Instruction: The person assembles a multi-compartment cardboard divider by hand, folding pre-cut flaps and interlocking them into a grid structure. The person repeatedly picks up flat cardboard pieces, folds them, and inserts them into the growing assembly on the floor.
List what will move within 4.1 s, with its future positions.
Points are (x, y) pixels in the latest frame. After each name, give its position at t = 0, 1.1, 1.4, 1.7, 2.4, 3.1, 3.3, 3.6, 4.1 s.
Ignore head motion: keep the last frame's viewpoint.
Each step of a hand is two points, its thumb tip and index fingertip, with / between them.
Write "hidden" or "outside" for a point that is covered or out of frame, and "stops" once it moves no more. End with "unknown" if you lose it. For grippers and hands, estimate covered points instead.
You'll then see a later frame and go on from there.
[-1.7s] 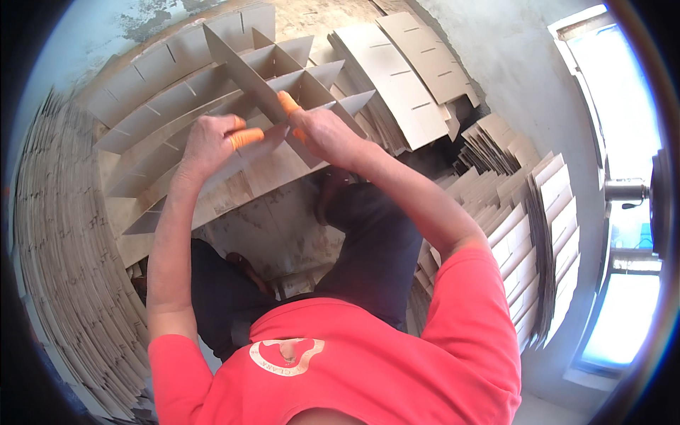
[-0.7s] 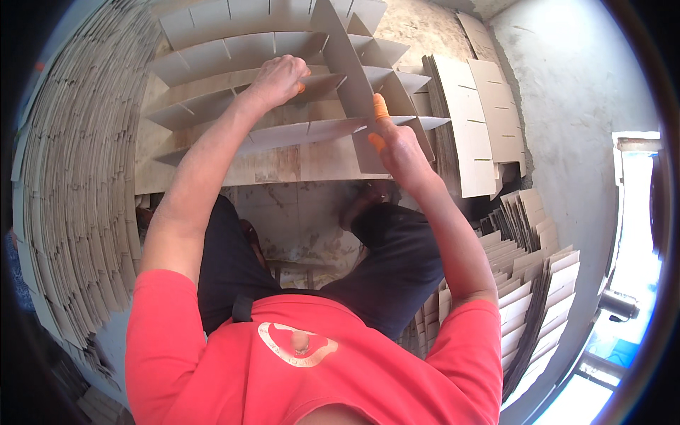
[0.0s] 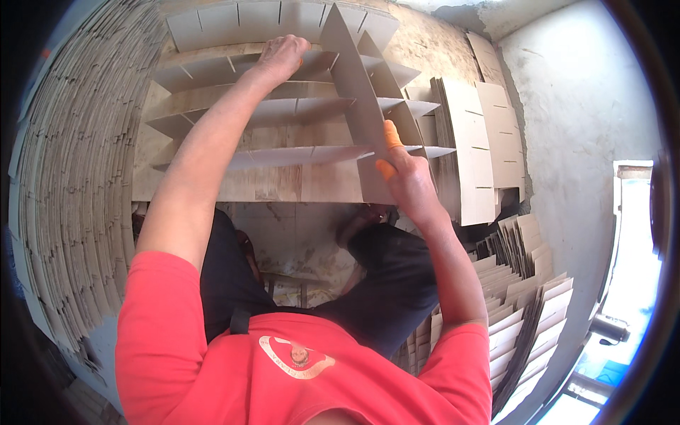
interlocked cardboard divider grid: (297, 109) (297, 115) (301, 110) (298, 110) (299, 116) (318, 123) (312, 124) (310, 123) (290, 118)
short slotted cardboard strip: (360, 96) (357, 102) (358, 101) (354, 100) (351, 116) (359, 130) stops
short slotted cardboard strip: (471, 149) (471, 149) (471, 149) (471, 149) (471, 149) (467, 150) (468, 151) (489, 147) (359, 106)
left hand: (296, 61)/(301, 49) (313, 102)/(313, 95) (323, 83)/(321, 68) (290, 64)/(297, 50) (296, 65)/(303, 52) (282, 148)/(276, 116) (272, 172)/(269, 156) (274, 166)/(270, 147) (262, 158)/(259, 150)
right hand: (383, 168)/(387, 125) (378, 162)/(383, 121) (379, 162)/(383, 121) (377, 166)/(379, 127) (371, 171)/(373, 138) (454, 182)/(473, 194) (454, 184)/(467, 190) (487, 179)/(492, 181) (403, 146)/(411, 103)

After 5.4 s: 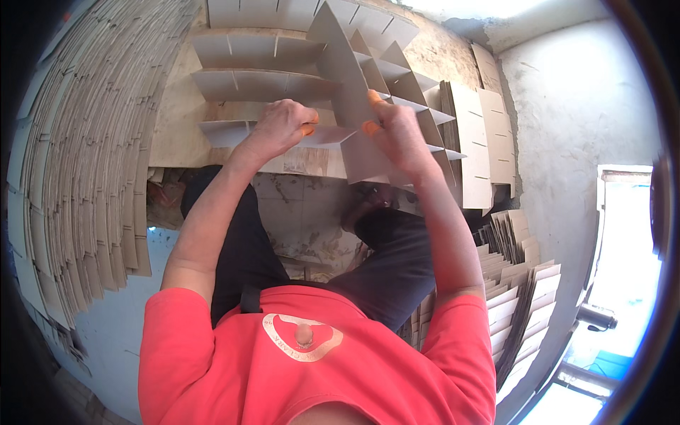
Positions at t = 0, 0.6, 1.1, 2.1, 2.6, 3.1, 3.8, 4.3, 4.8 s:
interlocked cardboard divider grid: (324, 96) (330, 102) (345, 108) (320, 97) (311, 97) (318, 96) (339, 103) (339, 104) (319, 97)
short slotted cardboard strip: (348, 90) (344, 104) (342, 96) stops
short slotted cardboard strip: (472, 143) (472, 143) (471, 145) (372, 87) (320, 83) (295, 95) stops
short slotted cardboard strip: hidden hidden hidden (472, 145) (472, 145) (472, 145) (472, 142) (476, 135) (422, 95)
left hand: (309, 129)/(310, 123) (303, 127)/(307, 115) (302, 129)/(295, 104) (273, 125)/(272, 117) (278, 123)/(276, 117) (282, 122)/(282, 115) (271, 125)/(270, 102) (273, 129)/(271, 105) (241, 124)/(239, 102)
right hand: (374, 124)/(372, 92) (376, 134)/(377, 114) (457, 180)/(469, 184) (402, 122)/(419, 127) (352, 102)/(357, 65) (309, 136)/(310, 121) (451, 174)/(467, 178) (467, 170)/(475, 176) (432, 112)/(460, 82)

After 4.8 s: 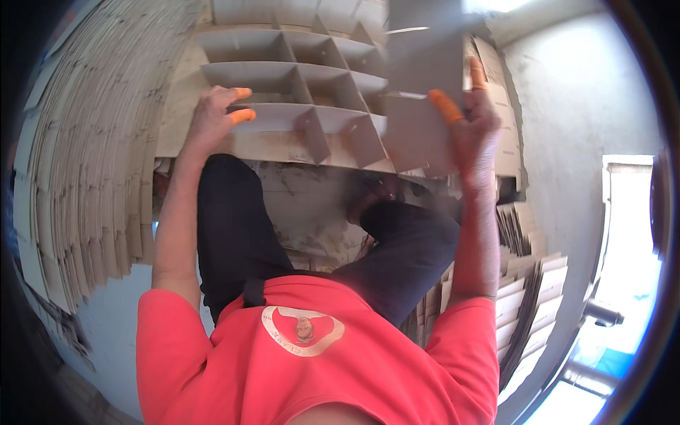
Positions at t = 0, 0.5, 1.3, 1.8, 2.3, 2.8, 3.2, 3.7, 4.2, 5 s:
interlocked cardboard divider grid: (324, 87) (323, 84) (315, 78) (311, 77) (311, 79) (311, 82) (312, 96) outside (26, 153) (63, 58)
short slotted cardboard strip: (423, 80) (269, 67) (260, 68) (257, 71) (255, 87) hidden hidden hidden hidden hidden
short slotted cardboard strip: hidden (473, 131) (473, 131) (473, 131) (473, 131) (473, 131) (473, 131) (476, 133) (479, 135) (485, 116)
left hand: (249, 113)/(246, 92) (250, 108)/(249, 99) (252, 108)/(254, 102) (252, 105)/(255, 96) (251, 104)/(256, 86) (264, 82)/(283, 40) (282, 87)/(292, 68) outside (50, 98)/(48, 94) (213, 82)/(209, 66)
right hand: (434, 98)/(461, 68) (286, 83)/(300, 34) (276, 89)/(280, 47) (268, 91)/(268, 62) (276, 76)/(277, 69) (345, 77)/(369, 63) (345, 124)/(342, 102) (478, 92)/(503, 74) (468, 154)/(470, 150) (488, 154)/(487, 152)

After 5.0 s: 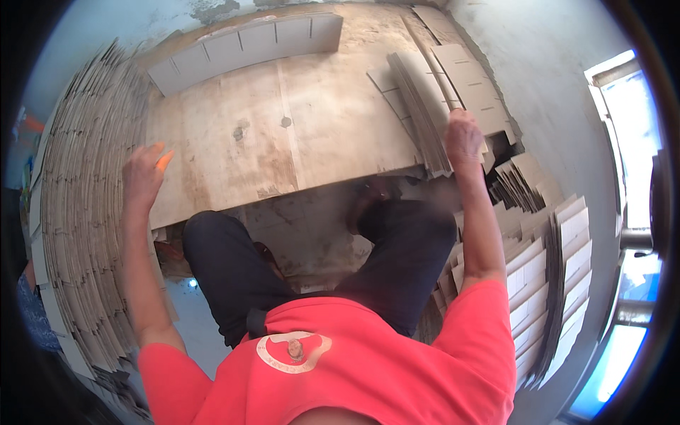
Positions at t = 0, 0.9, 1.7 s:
short slotted cardboard strip: (439, 83) (367, 35) (364, 39)
long slotted cardboard strip: (242, 47) (246, 50) (262, 85)
left hand: (168, 156)/(161, 144) (278, 33)/(280, 19) (310, 65)/(314, 65)
right hand: (457, 121)/(456, 119) (392, 68)/(398, 56) (384, 67)/(390, 44)

